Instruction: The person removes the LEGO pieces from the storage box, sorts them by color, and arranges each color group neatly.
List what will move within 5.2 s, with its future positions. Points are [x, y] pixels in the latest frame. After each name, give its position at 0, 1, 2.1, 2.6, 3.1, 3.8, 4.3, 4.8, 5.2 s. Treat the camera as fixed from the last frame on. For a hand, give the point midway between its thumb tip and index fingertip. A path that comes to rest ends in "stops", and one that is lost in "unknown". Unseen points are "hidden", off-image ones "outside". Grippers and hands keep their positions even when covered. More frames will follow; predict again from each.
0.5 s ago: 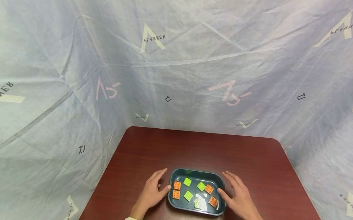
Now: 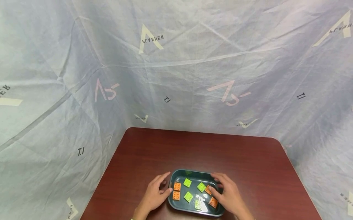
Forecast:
lime green square LEGO brick: [188, 183] [188, 183] [187, 183] [188, 183] [188, 183] [190, 173] [186, 163] [183, 155] [182, 148]
right hand: [210, 182] [192, 181] [186, 185] [187, 185] [186, 184] [188, 174] [185, 164] [183, 155] [182, 149]

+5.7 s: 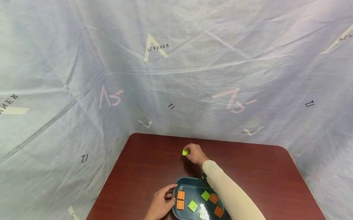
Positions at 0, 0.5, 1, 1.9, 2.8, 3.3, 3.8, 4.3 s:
right hand: [185, 153] [186, 155] [187, 156] [185, 152] [184, 158] [184, 174] [182, 188] [183, 195]

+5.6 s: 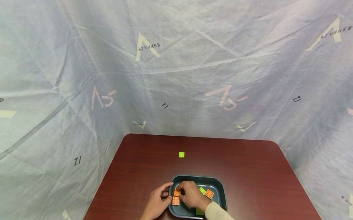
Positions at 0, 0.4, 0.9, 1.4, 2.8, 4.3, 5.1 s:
orange square LEGO brick: [178, 193] [178, 193] [178, 192] [178, 190] [181, 168] [180, 163] [181, 163]
right hand: [178, 195] [178, 195] [178, 194] [178, 192] [182, 169] [181, 164] [182, 163]

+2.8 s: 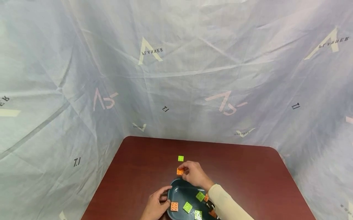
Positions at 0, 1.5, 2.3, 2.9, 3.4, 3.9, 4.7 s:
right hand: [181, 173] [180, 167] [181, 166] [181, 165] [182, 177] [185, 194] [185, 209]

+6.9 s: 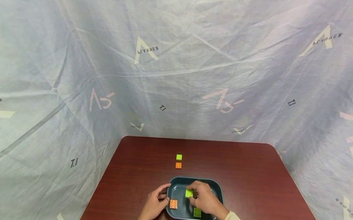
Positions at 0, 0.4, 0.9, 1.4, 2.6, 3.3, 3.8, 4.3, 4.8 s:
lime green square LEGO brick: [189, 194] [191, 187] [190, 178] [188, 168] [189, 158] stops
right hand: [187, 195] [189, 189] [189, 179] [187, 169] [189, 158] stops

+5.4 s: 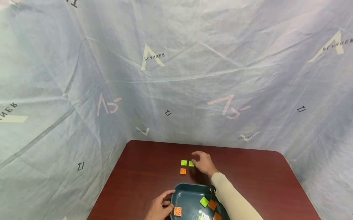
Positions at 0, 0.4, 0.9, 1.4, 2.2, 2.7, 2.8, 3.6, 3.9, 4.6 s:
orange square LEGO brick: [178, 211] [178, 211] [178, 211] [178, 211] [178, 211] [178, 211] [178, 211] [178, 211] [178, 209] [186, 203]
right hand: [192, 158] [190, 162] [187, 175] [186, 187] [181, 211] [177, 215] [177, 214] [177, 214] [177, 212] [184, 206]

